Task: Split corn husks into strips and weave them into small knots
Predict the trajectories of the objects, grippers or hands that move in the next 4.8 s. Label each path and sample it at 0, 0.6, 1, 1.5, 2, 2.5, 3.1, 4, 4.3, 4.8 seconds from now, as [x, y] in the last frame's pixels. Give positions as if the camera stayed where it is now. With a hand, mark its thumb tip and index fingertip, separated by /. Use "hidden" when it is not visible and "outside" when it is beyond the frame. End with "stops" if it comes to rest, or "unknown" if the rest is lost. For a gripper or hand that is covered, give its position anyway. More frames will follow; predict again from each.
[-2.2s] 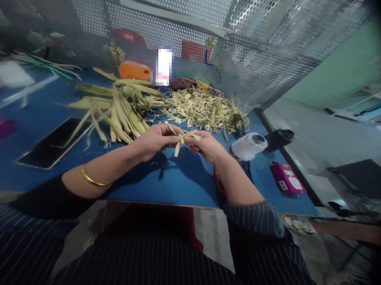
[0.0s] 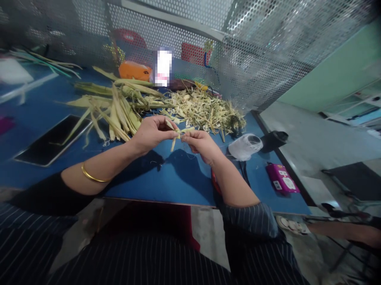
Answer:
small woven corn husk knot: [179, 134] [180, 149] [176, 131] [180, 144] [177, 141] [175, 132] [179, 136] [176, 131] [176, 138] [177, 131]
left hand: [181, 136]/[177, 131] [181, 152]/[180, 148] [178, 132]/[173, 128] [183, 148]/[182, 143] [179, 146]/[178, 142] [178, 132]/[173, 128] [181, 137]/[178, 133] [178, 133]/[174, 129] [176, 143]/[175, 139] [178, 133]/[174, 129]

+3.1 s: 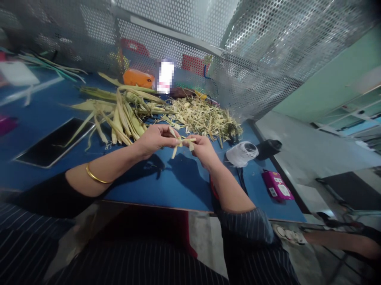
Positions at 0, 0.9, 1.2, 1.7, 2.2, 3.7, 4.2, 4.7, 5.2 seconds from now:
small woven corn husk knot: [180, 142] [177, 137] [177, 143] [178, 137] [180, 151] [176, 141] [179, 144] [177, 148] [177, 138]
left hand: [182, 143]/[179, 139] [180, 139]/[176, 134] [177, 148]/[176, 144] [179, 139]/[176, 135] [182, 155]/[181, 151] [176, 143]/[176, 139] [181, 145]/[179, 142] [178, 153]/[176, 149] [180, 140]/[175, 136]

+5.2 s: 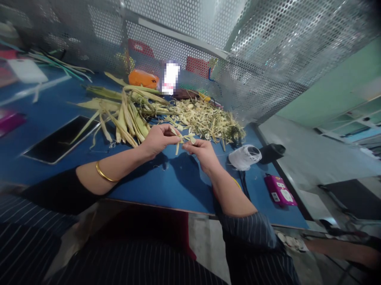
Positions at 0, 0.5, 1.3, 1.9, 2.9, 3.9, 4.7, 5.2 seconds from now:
right hand: [183, 146]/[185, 149] [188, 140]/[189, 145] [185, 145]/[187, 146] [183, 145]/[182, 141] [187, 140]/[186, 146] [185, 146]/[185, 147] [187, 140]/[189, 145] [184, 143]/[187, 144]

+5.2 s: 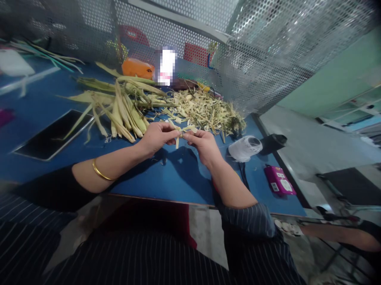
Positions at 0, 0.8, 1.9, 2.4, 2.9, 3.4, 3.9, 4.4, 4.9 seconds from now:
small woven corn husk knot: [180, 134] [180, 138] [173, 127] [173, 126] [175, 130] [175, 129] [170, 121] [163, 119] [162, 117]
red and yellow handled scissors: hidden hidden [228, 166] [194, 153] [190, 153] [188, 153] [196, 114] [188, 129] [184, 131]
left hand: [183, 133]/[179, 136] [186, 139]/[182, 143] [177, 124]/[174, 127] [176, 121]/[174, 126] [178, 126]/[176, 131] [178, 126]/[175, 131] [173, 116]/[173, 114] [166, 112]/[165, 108] [162, 107]/[161, 106]
right hand: [182, 136]/[185, 136] [185, 132]/[187, 136] [226, 177]/[229, 156] [189, 165]/[195, 146] [187, 161]/[189, 149] [185, 160]/[186, 151] [188, 127]/[196, 112] [183, 139]/[189, 126] [184, 141]/[187, 126]

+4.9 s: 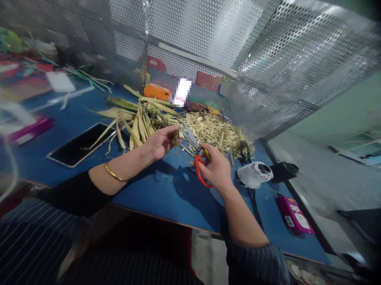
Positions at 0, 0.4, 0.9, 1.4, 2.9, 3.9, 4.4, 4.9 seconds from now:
small woven corn husk knot: [177, 137] [178, 141] [178, 140] [178, 134] [177, 129] [180, 139] [182, 141] [184, 139]
red and yellow handled scissors: [199, 153] [197, 154] [196, 154] [207, 149] [200, 158] [200, 159] [201, 160] [203, 161]
left hand: [178, 128]/[178, 128] [181, 133]/[182, 132] [181, 133]/[183, 131] [179, 127]/[174, 125] [180, 127]/[175, 125] [183, 137]/[183, 140] [185, 143]/[185, 144] [185, 139]/[184, 136]
right hand: [195, 161]/[199, 147] [194, 160]/[197, 148] [193, 160]/[196, 149] [200, 157]/[203, 147] [193, 164]/[193, 159] [194, 166]/[199, 152] [199, 165]/[198, 156] [199, 164]/[208, 154]

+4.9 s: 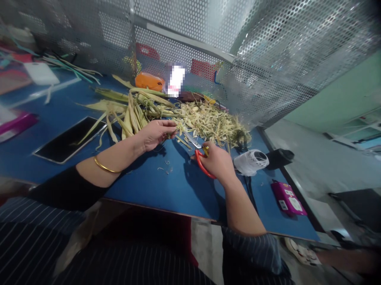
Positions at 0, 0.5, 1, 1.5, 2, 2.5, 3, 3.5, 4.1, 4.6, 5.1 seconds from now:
small woven corn husk knot: [177, 129] [177, 137] [182, 136] [172, 129] [184, 140] [186, 141] [183, 138] [183, 142] [183, 137] [182, 139] [171, 122]
red and yellow handled scissors: [199, 151] [188, 162] stops
left hand: [179, 130]/[177, 126] [182, 130]/[181, 131] [186, 136]/[184, 134] [175, 127]/[178, 128] [187, 137]/[185, 139] [189, 141]/[186, 142] [185, 132]/[183, 132] [187, 136]/[185, 136] [182, 131]/[181, 132] [186, 133]/[181, 132] [173, 120]/[172, 121]
right hand: [194, 155]/[203, 144] [193, 164]/[190, 152] [188, 134]/[183, 132] [208, 127]/[206, 128] [206, 124]/[203, 122] [187, 137]/[190, 141] [184, 138]/[184, 140] [185, 141]/[187, 145] [196, 131]/[190, 137] [177, 143]/[182, 150] [212, 123]/[210, 129]

